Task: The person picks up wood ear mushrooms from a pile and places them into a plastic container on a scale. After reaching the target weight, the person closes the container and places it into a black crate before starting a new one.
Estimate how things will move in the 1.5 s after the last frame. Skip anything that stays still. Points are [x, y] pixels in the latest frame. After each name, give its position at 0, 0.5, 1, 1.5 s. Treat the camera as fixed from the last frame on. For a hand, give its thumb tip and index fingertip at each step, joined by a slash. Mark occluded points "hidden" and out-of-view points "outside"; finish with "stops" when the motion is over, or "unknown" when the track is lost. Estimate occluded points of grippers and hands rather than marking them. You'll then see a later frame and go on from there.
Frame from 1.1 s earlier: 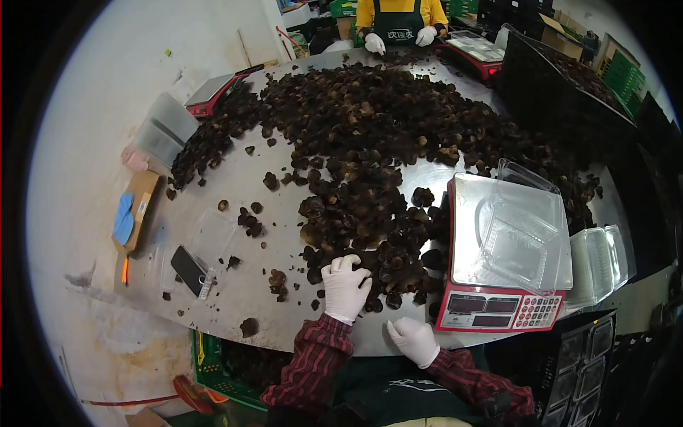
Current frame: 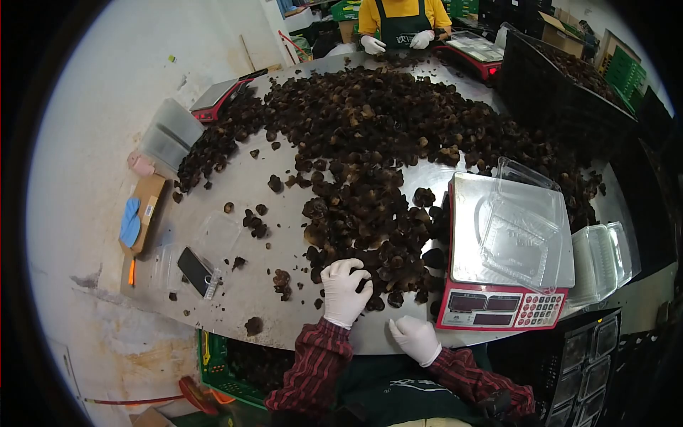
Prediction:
dark wood ear mushroom: hidden [338, 339] [345, 317] [489, 261]
left hand: [368, 284]/[366, 278] [246, 339]/[242, 330] [353, 323]/[355, 312] [360, 266]/[349, 249]
right hand: [389, 324]/[401, 333] [389, 324]/[401, 333] [369, 313]/[380, 298] [478, 271]/[487, 259]

